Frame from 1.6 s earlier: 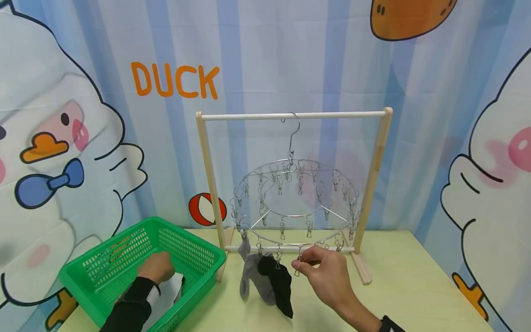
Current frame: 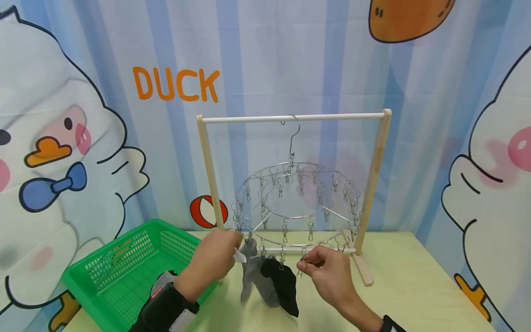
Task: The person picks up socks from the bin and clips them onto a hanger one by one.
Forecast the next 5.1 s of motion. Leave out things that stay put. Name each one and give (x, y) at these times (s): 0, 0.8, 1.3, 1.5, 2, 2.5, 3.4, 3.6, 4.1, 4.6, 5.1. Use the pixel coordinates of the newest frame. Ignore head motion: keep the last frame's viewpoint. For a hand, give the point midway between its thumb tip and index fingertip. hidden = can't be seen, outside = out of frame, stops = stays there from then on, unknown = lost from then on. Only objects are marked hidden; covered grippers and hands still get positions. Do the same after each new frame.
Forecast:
white sock: (207, 287) (217, 279) (274, 316) (285, 318) (293, 309) (297, 305) (297, 301) (295, 300) (287, 295) (290, 299) (290, 299)
left hand: (238, 247) (268, 271) (282, 285) (290, 286) (291, 268) (292, 264) (291, 259) (290, 259) (288, 246) (293, 240) (291, 242)

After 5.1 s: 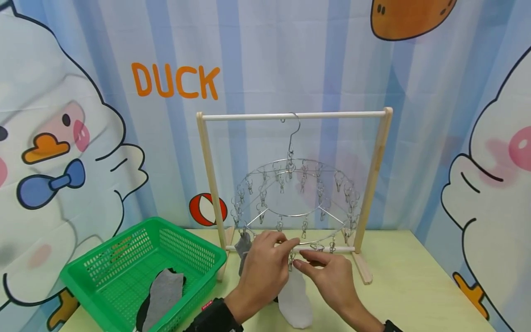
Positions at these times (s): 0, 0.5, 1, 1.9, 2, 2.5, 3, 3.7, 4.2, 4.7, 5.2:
left hand: (291, 240) (283, 241) (280, 240) (279, 241) (279, 241) (280, 241) (278, 240) (224, 217) (183, 255) (179, 262) (178, 259)

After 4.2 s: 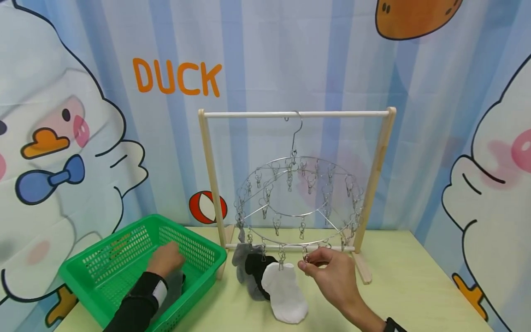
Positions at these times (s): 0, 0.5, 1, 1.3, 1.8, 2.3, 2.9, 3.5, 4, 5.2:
gray sock: (171, 290) (170, 291) (174, 292) (175, 292) (188, 280) (211, 290) (259, 317) (300, 316) (309, 302) (310, 295)
left hand: (183, 253) (179, 260) (177, 257) (180, 253) (201, 237) (245, 248) (267, 281) (296, 281) (299, 260) (296, 244)

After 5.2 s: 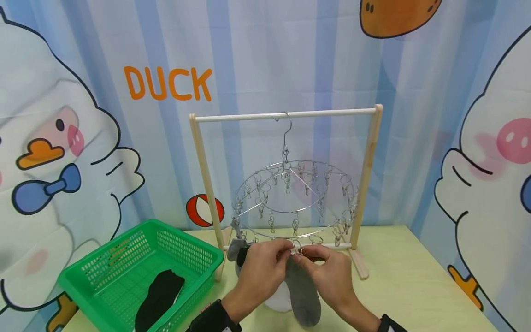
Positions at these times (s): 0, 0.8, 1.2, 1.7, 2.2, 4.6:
gray sock: (303, 291) (292, 290) stops
black sock: (159, 299) (159, 299) (159, 299) (159, 299) (159, 299) (169, 294)

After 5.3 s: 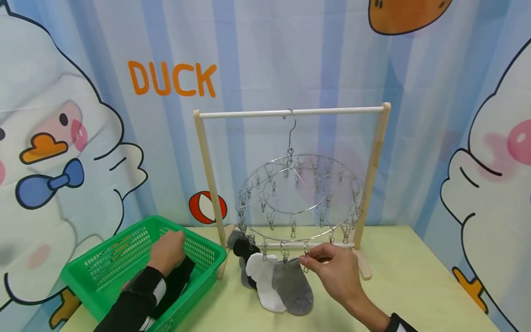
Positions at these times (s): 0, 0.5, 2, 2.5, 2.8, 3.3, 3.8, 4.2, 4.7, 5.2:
black sock: (177, 281) (191, 270) (296, 304) (300, 297) (299, 296) (296, 289) (294, 292) (292, 292) (286, 289) (286, 289)
left hand: (186, 243) (202, 231) (294, 268) (295, 261) (295, 260) (294, 254) (292, 254) (291, 241) (298, 233) (287, 236)

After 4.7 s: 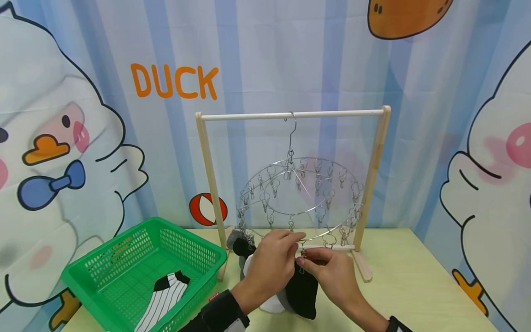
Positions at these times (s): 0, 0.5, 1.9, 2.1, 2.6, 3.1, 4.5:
white striped sock with black cuff: (163, 301) (163, 301) (163, 301) (163, 301) (163, 301) (163, 301) (174, 296)
left hand: (299, 234) (288, 237) (278, 235) (278, 236) (276, 235) (257, 225) (186, 266)
right hand: (297, 249) (303, 252) (297, 248) (298, 248) (299, 249) (303, 250) (311, 251)

